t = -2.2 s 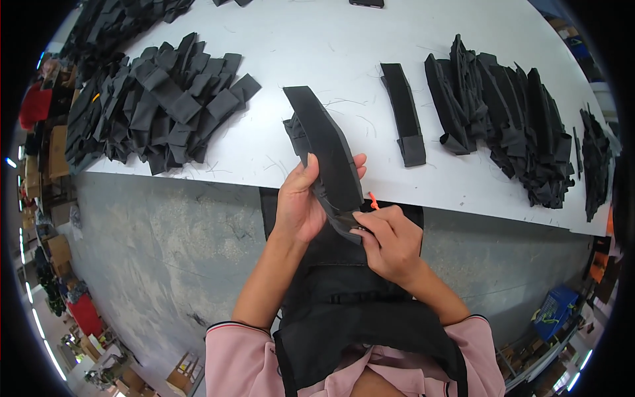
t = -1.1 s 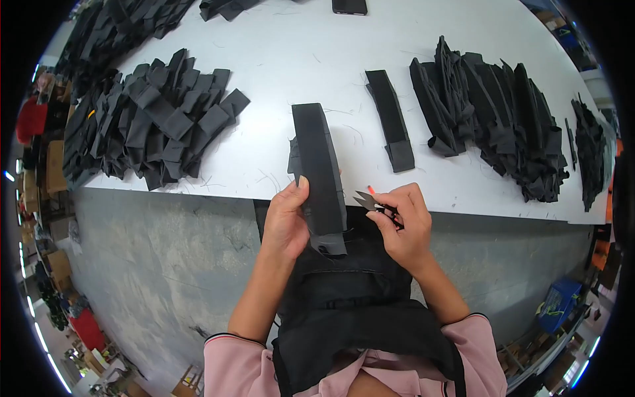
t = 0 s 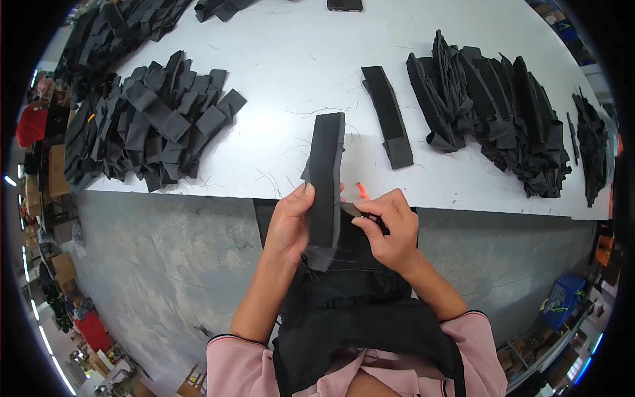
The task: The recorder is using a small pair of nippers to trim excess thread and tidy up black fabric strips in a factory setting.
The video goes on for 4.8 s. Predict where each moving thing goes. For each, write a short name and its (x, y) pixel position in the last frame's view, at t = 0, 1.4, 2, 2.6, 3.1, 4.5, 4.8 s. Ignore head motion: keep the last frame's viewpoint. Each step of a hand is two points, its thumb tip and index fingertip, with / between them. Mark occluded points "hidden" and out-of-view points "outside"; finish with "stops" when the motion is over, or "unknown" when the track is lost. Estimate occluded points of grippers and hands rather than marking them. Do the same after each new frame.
black fabric strip: (324, 191) (317, 194) (321, 193) (320, 185) (314, 203) (323, 224) (335, 233)
thread nippers with orange cord: (363, 214) (326, 225) (339, 227) (337, 222) (343, 222) (341, 197) (369, 162)
left hand: (310, 184)/(331, 180) (319, 194)/(323, 207) (324, 195)/(332, 209) (293, 187)/(310, 186) (310, 192)/(334, 184) (329, 210)/(339, 207) (340, 215)/(345, 188)
right hand: (358, 217)/(361, 206) (325, 227)/(326, 216) (333, 233)/(332, 219) (334, 229)/(338, 212) (330, 232)/(335, 210) (345, 201)/(340, 189) (343, 179)/(346, 168)

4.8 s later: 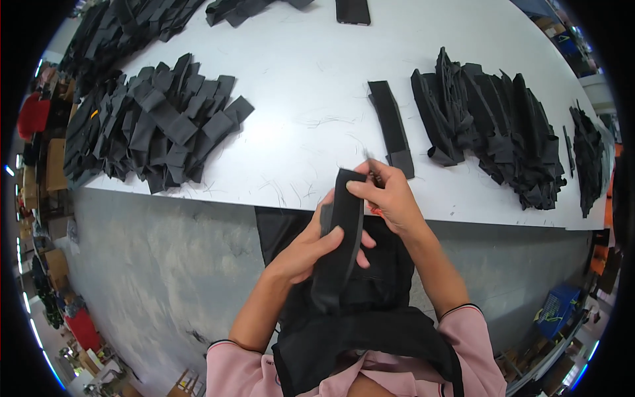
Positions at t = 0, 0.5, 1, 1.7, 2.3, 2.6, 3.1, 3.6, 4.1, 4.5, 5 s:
black fabric strip: (340, 241) (329, 242) (317, 250) (318, 252) (320, 254) (340, 208) (336, 204) (339, 215) (340, 208) (347, 220) (334, 215)
thread nippers with orange cord: (375, 174) (375, 190) (382, 196) (391, 203) (384, 207) (395, 206) (383, 203) (378, 208) (377, 191) (388, 166) (365, 203)
left hand: (347, 224)/(350, 198) (326, 193)/(346, 178) (324, 204)/(351, 194) (339, 212)/(353, 203) (344, 219)/(357, 207) (349, 224)/(342, 199) (344, 221)/(336, 197) (342, 213)/(350, 190) (351, 219)/(346, 182) (345, 233)/(347, 192) (339, 204)/(346, 202)
right hand: (350, 189)/(352, 179) (372, 196)/(375, 179) (381, 205)/(377, 186) (389, 209)/(386, 196) (384, 213)/(378, 209) (384, 210)/(388, 198) (377, 206)/(382, 195) (365, 210)/(375, 194) (372, 205)/(376, 188) (363, 175)/(365, 172) (365, 207)/(368, 193)

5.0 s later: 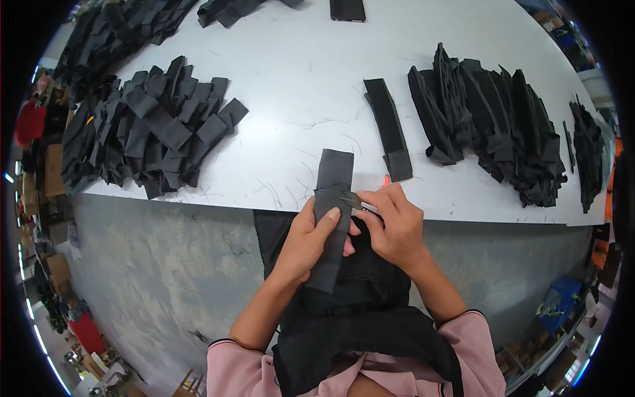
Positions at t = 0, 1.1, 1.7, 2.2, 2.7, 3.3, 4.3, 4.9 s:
black fabric strip: (330, 218) (334, 231) (332, 253) (335, 246) (336, 247) hidden (339, 251) (341, 247)
thread nippers with orange cord: (362, 205) (358, 205) (366, 229) (370, 226) (374, 221) (373, 229) (375, 233) (376, 234)
left hand: (336, 207)/(342, 205) (342, 227)/(343, 228) (342, 253)/(346, 252) (346, 248)/(347, 244) (347, 248)/(350, 248) unknown
right hand: (362, 210)/(365, 196) (369, 211)/(364, 197) (371, 235)/(365, 222) (377, 232)/(373, 216) (374, 231)/(375, 214) (379, 236)/(378, 221) (379, 240)/(379, 225) (379, 240)/(379, 226)

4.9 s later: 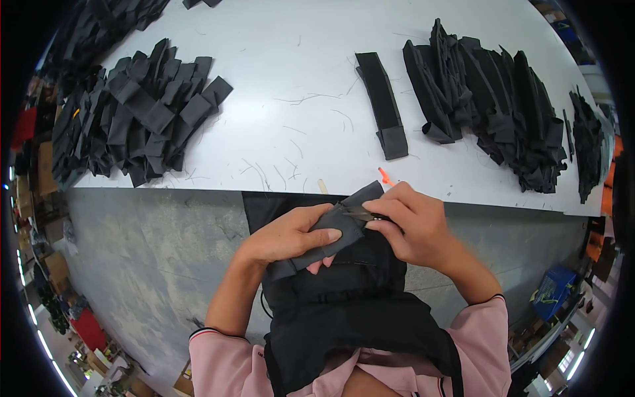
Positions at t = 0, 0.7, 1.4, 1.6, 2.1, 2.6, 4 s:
black fabric strip: (331, 230) (331, 232) (338, 214) (343, 213) (341, 213) (333, 215) (316, 195)
left hand: (340, 234)/(343, 234) (340, 236)/(344, 234) (345, 215)/(346, 212) (350, 216)/(352, 213) (348, 213)/(352, 208) (338, 211)/(339, 207) (313, 197)/(323, 182)
right hand: (372, 222)/(373, 207) (370, 218)/(368, 206) (371, 218)/(372, 203) (364, 210)/(364, 194) (367, 211)/(367, 200) (343, 216)/(352, 214) (353, 222)/(353, 204)

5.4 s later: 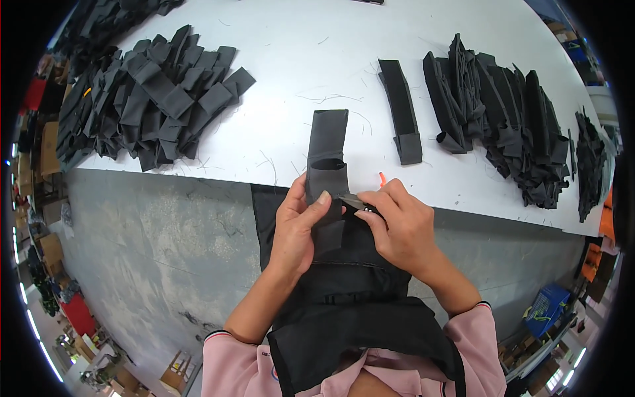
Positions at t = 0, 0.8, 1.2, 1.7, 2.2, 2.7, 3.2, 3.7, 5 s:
black fabric strip: (326, 184) (333, 190) (332, 189) (336, 190) (335, 191) (333, 191) (332, 191) (335, 194) (342, 199)
thread nippers with orange cord: (362, 205) (362, 210) (385, 188) (373, 182) (374, 183) (377, 187) (373, 186) (373, 183) (360, 189)
left hand: (328, 191)/(324, 169) (327, 190)/(336, 179) (338, 193)/(330, 175) (342, 200)/(336, 180) (342, 200)/(336, 183) (339, 199)/(334, 182) (338, 200)/(332, 180) (338, 200)/(334, 183) (349, 213)/(343, 190)
right hand: (364, 213)/(366, 197) (356, 209)/(348, 192) (374, 195)/(385, 174) (369, 186)/(374, 169) (372, 191)/(378, 172) (373, 190)/(377, 174) (370, 191)/(376, 174) (373, 194)/(375, 178) (366, 194)/(361, 176)

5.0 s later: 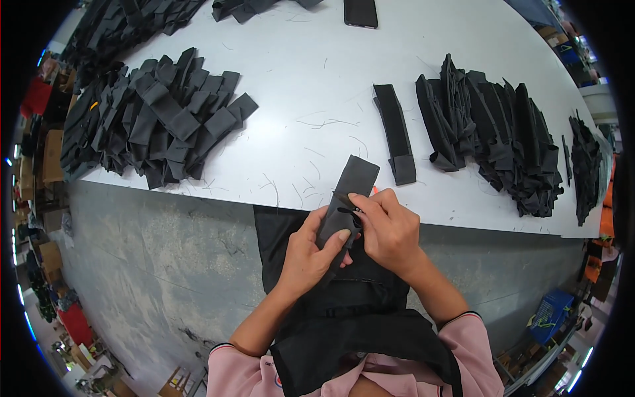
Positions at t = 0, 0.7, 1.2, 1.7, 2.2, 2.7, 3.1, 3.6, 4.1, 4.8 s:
black fabric strip: (340, 218) (296, 173) (298, 174) (302, 174) (302, 174) (308, 172) (303, 184) (307, 176) (307, 177) (310, 179)
thread nippers with orange cord: (356, 208) (352, 236) (342, 241) (344, 242) (346, 242) (348, 251) (329, 283) (352, 225) (340, 221) (334, 229)
left hand: (346, 232)/(341, 210) (291, 159)/(302, 163) (288, 158)/(302, 164) (294, 157)/(308, 163) (296, 158)/(308, 163) (301, 161)/(314, 160) (298, 157)/(310, 154) (304, 160)/(315, 158) (304, 164)/(315, 161) (307, 170)/(318, 165)
right hand: (362, 213)/(357, 197) (347, 243)/(350, 228) (343, 250)/(344, 237) (348, 249)/(348, 237) (351, 252)/(350, 239) (351, 260)/(349, 247) (338, 261)/(330, 261) (352, 238)/(355, 218) (351, 230)/(346, 213) (336, 236)/(337, 222)

